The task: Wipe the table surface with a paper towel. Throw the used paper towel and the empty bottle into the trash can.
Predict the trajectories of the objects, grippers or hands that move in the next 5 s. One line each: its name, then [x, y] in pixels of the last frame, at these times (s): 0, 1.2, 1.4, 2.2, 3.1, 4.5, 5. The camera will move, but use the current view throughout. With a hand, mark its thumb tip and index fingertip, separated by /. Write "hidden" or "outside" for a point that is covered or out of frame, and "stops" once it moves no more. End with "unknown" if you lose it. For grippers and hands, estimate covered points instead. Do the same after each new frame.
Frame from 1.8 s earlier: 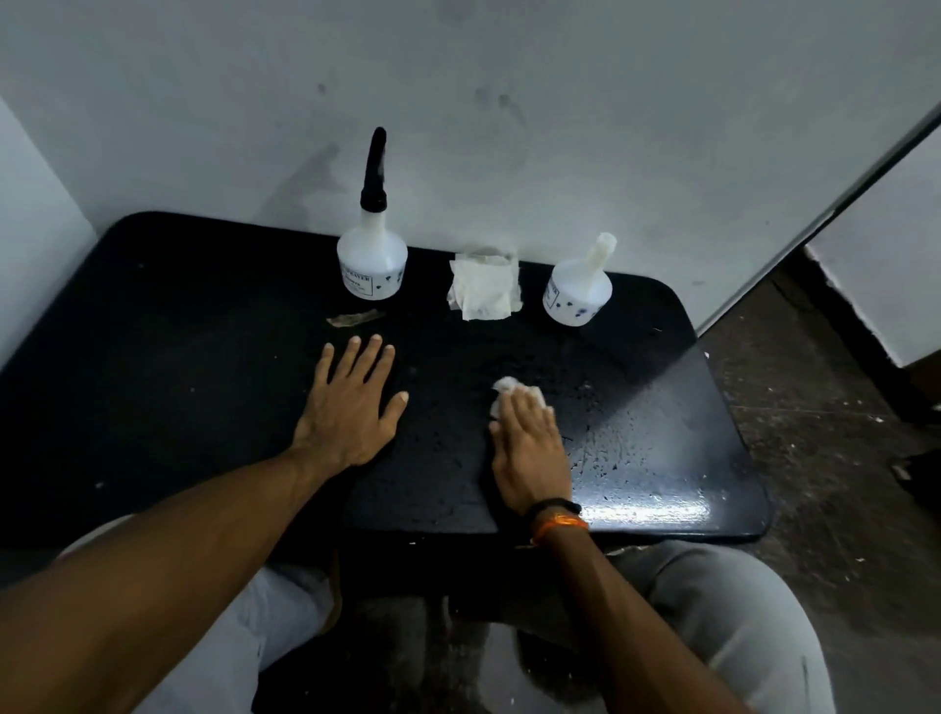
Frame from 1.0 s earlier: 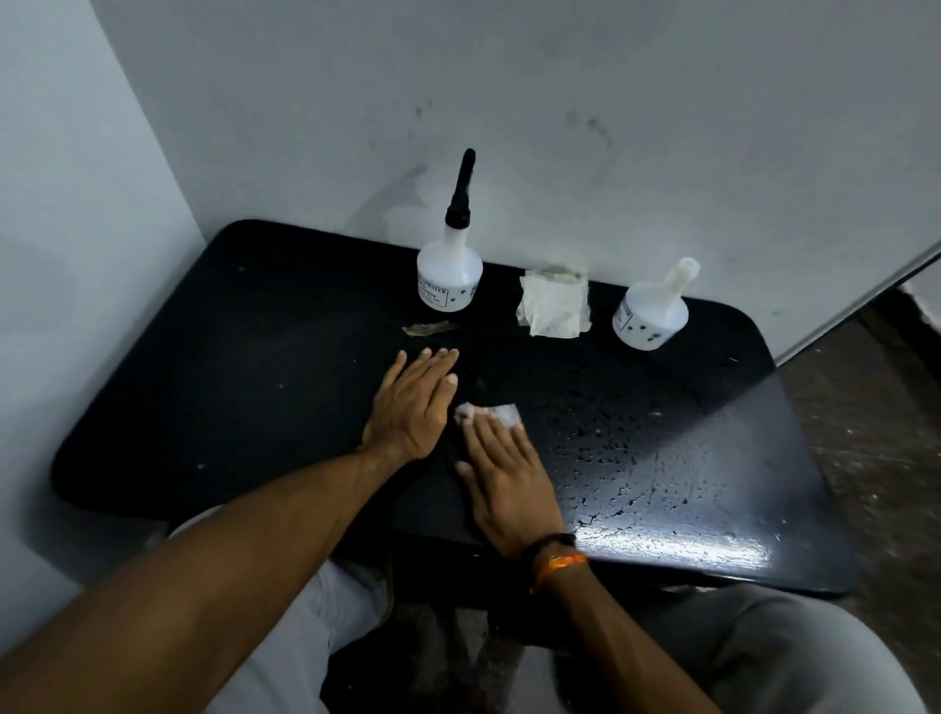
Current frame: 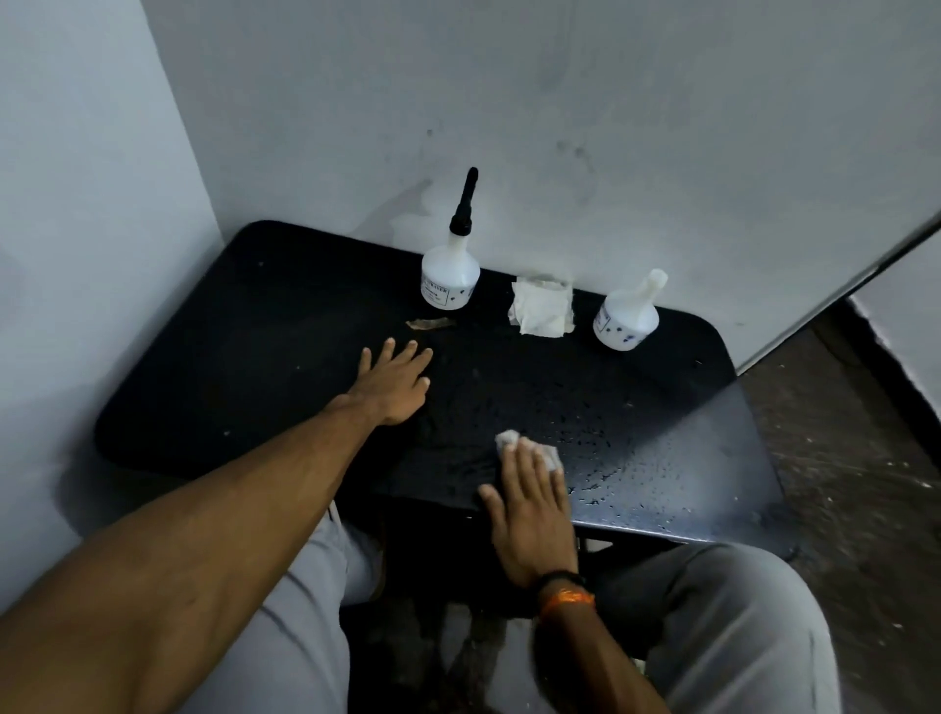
crumpled white paper towel: [528, 449] [668, 447] [658, 422] [653, 417] [523, 464] [787, 629] [746, 682]
left hand: [425, 376]/[426, 347] [506, 391]/[512, 358] [514, 397]/[522, 362] [545, 391]/[546, 356] [502, 410]/[508, 385] [807, 639]/[800, 615] [775, 677]/[769, 645]
right hand: [489, 487]/[513, 441] [617, 442]/[661, 435] [599, 415]/[646, 407] [610, 425]/[649, 404] [539, 461]/[532, 450] [824, 652]/[821, 648] [774, 696]/[773, 682]

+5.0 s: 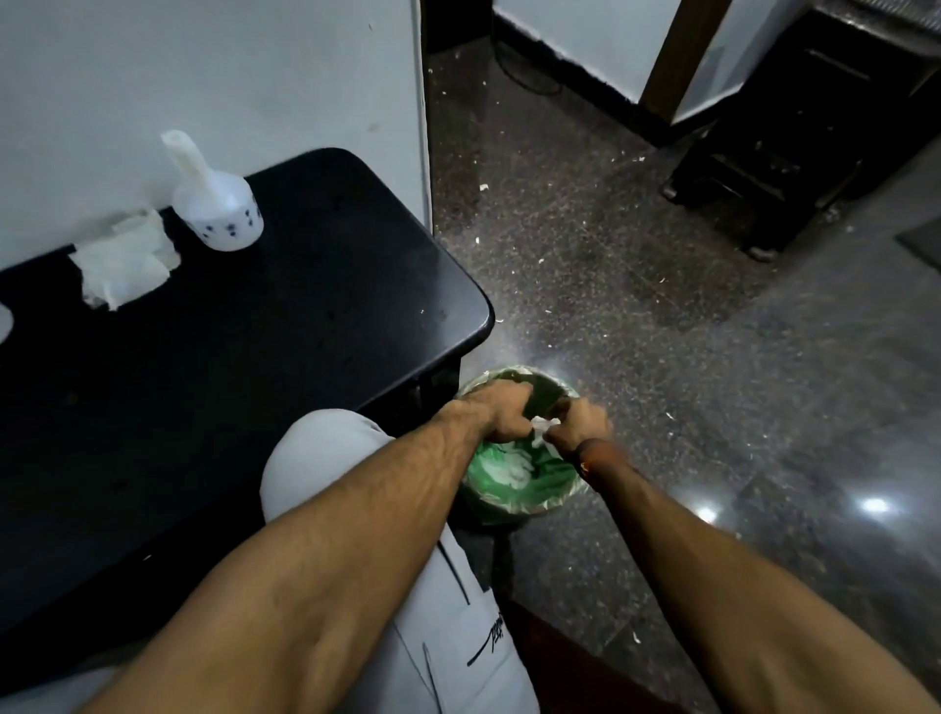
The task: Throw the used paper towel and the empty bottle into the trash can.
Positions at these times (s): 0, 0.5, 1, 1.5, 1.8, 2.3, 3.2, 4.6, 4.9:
crumpled white paper towel: [543, 430] [505, 470] [505, 470] hidden hidden hidden hidden hidden hidden
white plastic bottle without a cap: [215, 202] [215, 202] [215, 202] [215, 202] [215, 202] [217, 209] [388, 288] [534, 436] [522, 450]
left hand: [526, 426]/[522, 401] [509, 411]/[511, 386] [358, 319]/[358, 295] [155, 308]/[146, 273] [130, 282]/[122, 244] [125, 274]/[108, 232] [343, 311]/[338, 273] [497, 411]/[493, 384] [494, 406]/[495, 385]
right hand: [547, 432]/[545, 421] [551, 397]/[559, 398] [448, 313]/[458, 319] [258, 280]/[266, 282] [216, 242]/[232, 222] [152, 166]/[200, 145] [357, 260]/[385, 259] [533, 415]/[551, 399] [540, 407]/[545, 394]

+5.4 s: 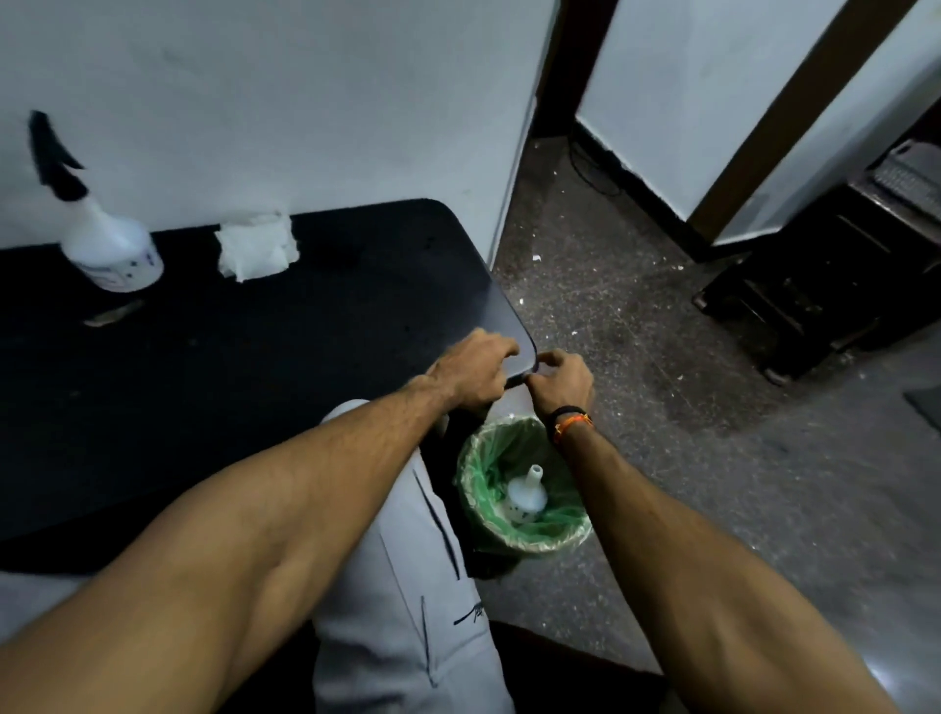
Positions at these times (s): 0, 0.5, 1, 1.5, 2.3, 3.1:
white spray bottle with black trigger: [103, 236] [103, 236] [103, 236] [126, 229] [146, 233] [121, 228]
left hand: [495, 369]/[511, 350] [289, 310]/[300, 282] [137, 275]/[134, 276] [158, 225]/[74, 220] [158, 258]/[127, 214] [157, 289]/[74, 244]
right hand: [527, 376]/[536, 359] [369, 268]/[361, 255] [255, 264]/[244, 255] [250, 250]/[250, 235] [248, 269]/[252, 257] [244, 280]/[253, 255]

